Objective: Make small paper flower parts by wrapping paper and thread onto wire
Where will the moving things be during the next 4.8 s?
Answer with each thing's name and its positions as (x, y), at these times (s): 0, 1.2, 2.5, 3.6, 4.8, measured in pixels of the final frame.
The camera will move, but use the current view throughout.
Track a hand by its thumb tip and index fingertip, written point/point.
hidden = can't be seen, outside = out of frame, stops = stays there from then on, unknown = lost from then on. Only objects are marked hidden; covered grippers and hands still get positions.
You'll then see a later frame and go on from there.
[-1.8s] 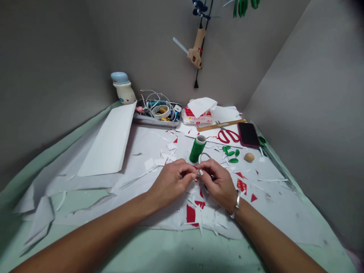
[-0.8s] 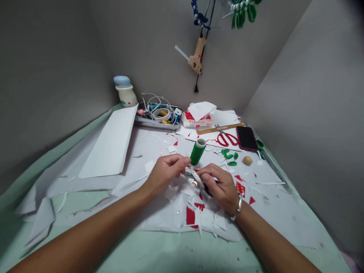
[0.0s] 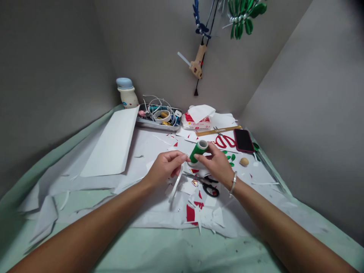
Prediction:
wire loop with white wrapping strip: (176, 183) (177, 187) (177, 185) (188, 176) (190, 176)
green thread spool: (198, 152) (205, 146) stops
left hand: (188, 156)/(189, 163) (192, 168)/(193, 175) (193, 166)/(193, 174) (193, 161)/(194, 166) (191, 158)/(192, 171)
right hand: (197, 155)/(199, 147) (202, 146)/(207, 139) (212, 157)/(209, 144) (209, 159)/(208, 163) (207, 161)/(206, 165)

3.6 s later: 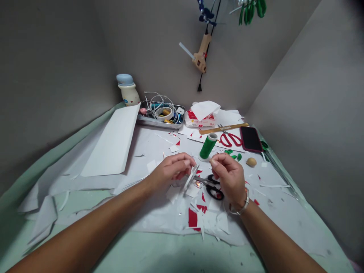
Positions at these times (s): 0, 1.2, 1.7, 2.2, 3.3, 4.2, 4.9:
wire loop with white wrapping strip: (189, 180) (191, 180) (190, 183) (191, 183) (192, 183) (193, 183) (194, 173)
left hand: (195, 164)/(196, 168) (193, 160)/(194, 174) (201, 173)/(195, 177) (201, 176)/(196, 175) (200, 175)/(198, 175) (196, 171)/(193, 178) (195, 163)/(194, 172)
right hand: (213, 161)/(211, 165) (211, 164)/(210, 168) (212, 164)/(210, 168) (211, 166)/(210, 169) (211, 166)/(211, 170) (209, 165)/(204, 156) (197, 172)/(197, 164)

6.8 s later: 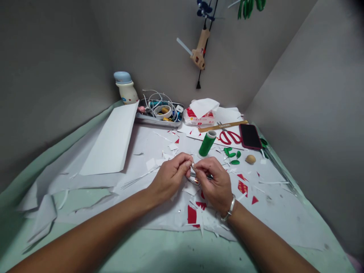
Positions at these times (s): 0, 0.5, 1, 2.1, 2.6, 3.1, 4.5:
wire loop with white wrapping strip: (193, 171) (190, 171) (193, 174) (191, 180) (193, 182) (187, 174) (191, 177)
black-handled scissors: (209, 178) (209, 178) (209, 178) (209, 178) (211, 184) (233, 189) (226, 181)
left hand: (191, 163)/(193, 168) (190, 161)/(191, 168) (190, 156)/(193, 164) (196, 164)/(193, 168) (196, 170)/(196, 168) (194, 166)/(192, 160) (198, 177)/(199, 168)
right hand: (199, 169)/(194, 171) (198, 171)/(194, 173) (203, 168)/(197, 169) (215, 172)/(211, 170) (222, 186)/(216, 185) (242, 195)/(228, 177) (234, 189)/(221, 181)

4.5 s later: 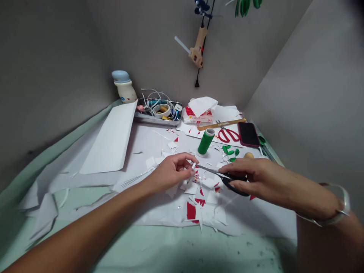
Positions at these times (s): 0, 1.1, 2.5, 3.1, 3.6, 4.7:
black-handled scissors: (223, 177) (221, 196) (208, 202) stops
left hand: (196, 174)/(198, 166) (194, 167)/(194, 157) (194, 168)/(195, 157) (192, 163)/(191, 151) (185, 159)/(193, 156) (192, 159)/(192, 164)
right hand: (232, 185)/(218, 178) (235, 200)/(221, 195) (203, 177)/(210, 190) (191, 175)/(191, 177) (201, 166)/(202, 150) (205, 160)/(202, 161)

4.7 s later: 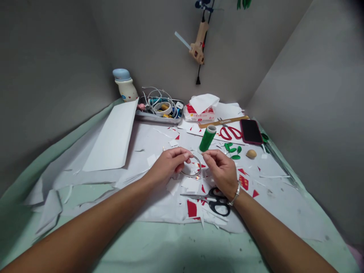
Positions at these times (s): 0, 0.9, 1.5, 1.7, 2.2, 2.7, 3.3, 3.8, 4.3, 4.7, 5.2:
black-handled scissors: (210, 199) (210, 199) (210, 199) (210, 199) (210, 199) (210, 199) (210, 199) (208, 197) (211, 190) (209, 158) (211, 165)
left hand: (192, 155)/(192, 160) (189, 155)/(187, 166) (193, 160)/(187, 163) (193, 158)/(188, 161) (184, 154)/(185, 148) (185, 160)/(187, 154) (196, 159)/(197, 161) (193, 160)/(187, 164) (191, 156)/(189, 160) (191, 155)/(190, 159) (190, 153)/(190, 156)
right hand: (206, 156)/(203, 158) (204, 158)/(201, 159) (204, 157)/(201, 159) (205, 156)/(202, 156) (217, 146)/(215, 142) (214, 181)/(213, 177) (206, 165)/(209, 165) (219, 203)/(209, 196) (224, 199)/(207, 188) (213, 166)/(202, 149) (218, 176)/(206, 160)

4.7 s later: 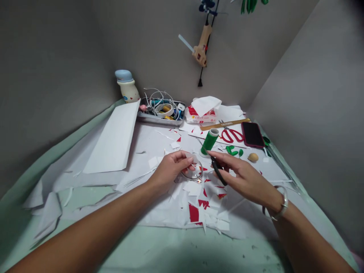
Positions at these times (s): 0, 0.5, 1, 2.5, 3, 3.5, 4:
black-handled scissors: (214, 162) (216, 170) (217, 171) (217, 175) (217, 175) (211, 162) (204, 168)
left hand: (195, 159)/(193, 162) (194, 157)/(193, 160) (194, 158)/(193, 160) (198, 162)/(196, 163) (199, 163)/(197, 166) (203, 169)/(203, 172) (204, 181)/(204, 181)
right hand: (218, 170)/(206, 153) (223, 181)/(210, 164) (224, 183)/(210, 166) (226, 185)/(209, 169) (225, 184)/(209, 170) (213, 172)/(207, 159) (204, 181)/(201, 165)

